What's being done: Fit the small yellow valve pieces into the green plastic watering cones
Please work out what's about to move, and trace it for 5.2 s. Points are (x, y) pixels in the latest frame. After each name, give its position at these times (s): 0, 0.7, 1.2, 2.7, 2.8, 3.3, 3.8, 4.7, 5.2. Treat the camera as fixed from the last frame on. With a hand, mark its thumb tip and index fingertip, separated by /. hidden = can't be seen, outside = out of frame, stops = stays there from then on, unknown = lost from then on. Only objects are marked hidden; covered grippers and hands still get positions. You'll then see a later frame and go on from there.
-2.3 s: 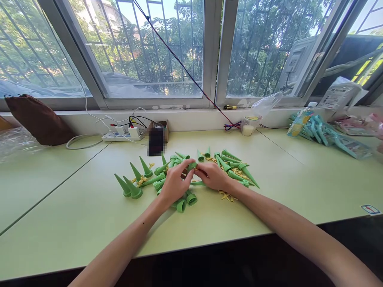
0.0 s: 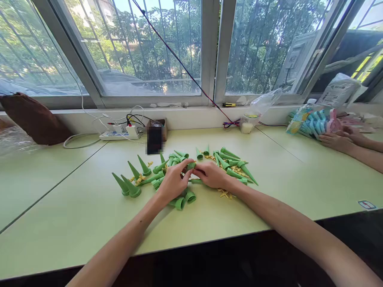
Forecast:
right hand: (193, 172)/(197, 177) (195, 169)/(196, 174) (194, 168)/(194, 173) (195, 171)/(198, 177) (195, 171)/(198, 177) (195, 172)/(199, 178) (194, 173)/(198, 179) (195, 169)/(196, 174) (196, 164)/(198, 170)

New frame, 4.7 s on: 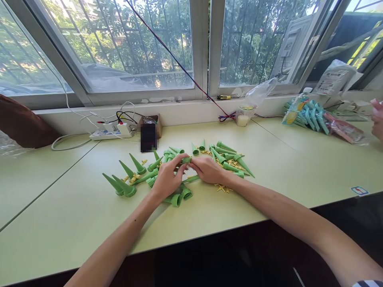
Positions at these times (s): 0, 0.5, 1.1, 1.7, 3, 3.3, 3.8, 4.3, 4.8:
left hand: (187, 165)/(190, 158) (185, 163)/(188, 157) (186, 163)/(188, 157) (186, 161)/(185, 151) (192, 170)/(191, 158) stops
right hand: (190, 165)/(192, 170) (190, 161)/(193, 166) (192, 160)/(197, 168) (189, 163)/(188, 159) (193, 159)/(198, 169) (193, 159)/(200, 169) (191, 161)/(199, 169) (190, 162)/(196, 169) (189, 163)/(195, 170)

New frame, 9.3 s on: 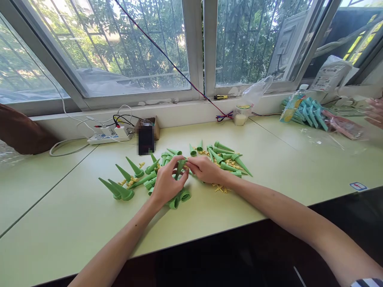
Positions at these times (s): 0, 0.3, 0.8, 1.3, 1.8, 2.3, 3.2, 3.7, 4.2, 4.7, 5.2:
left hand: (188, 170)/(187, 160) (189, 170)/(187, 160) (188, 170)/(186, 162) (187, 170)/(186, 162) (187, 169)/(186, 162) (187, 170)/(183, 164) (184, 169)/(183, 162) (185, 169)/(181, 165) (187, 168)/(181, 165) (185, 168)/(182, 162) (182, 167)/(185, 164)
right hand: (186, 164)/(193, 171) (186, 164)/(193, 171) (185, 166)/(193, 172) (185, 166)/(191, 173) (185, 167)/(191, 173) (185, 166)/(192, 174) (183, 166)/(188, 172) (182, 164)/(190, 173) (183, 161)/(188, 171) (185, 164)/(186, 166) (189, 161)/(195, 170)

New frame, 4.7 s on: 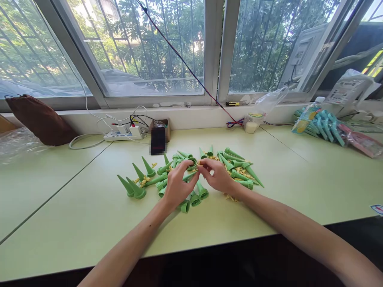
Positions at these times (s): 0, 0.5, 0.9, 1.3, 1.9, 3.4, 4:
right hand: (198, 167)/(198, 170) (202, 165)/(207, 174) (202, 164)/(207, 174) (200, 166)/(198, 166) (198, 166)/(202, 175) (199, 169)/(203, 177) (206, 160)/(206, 163)

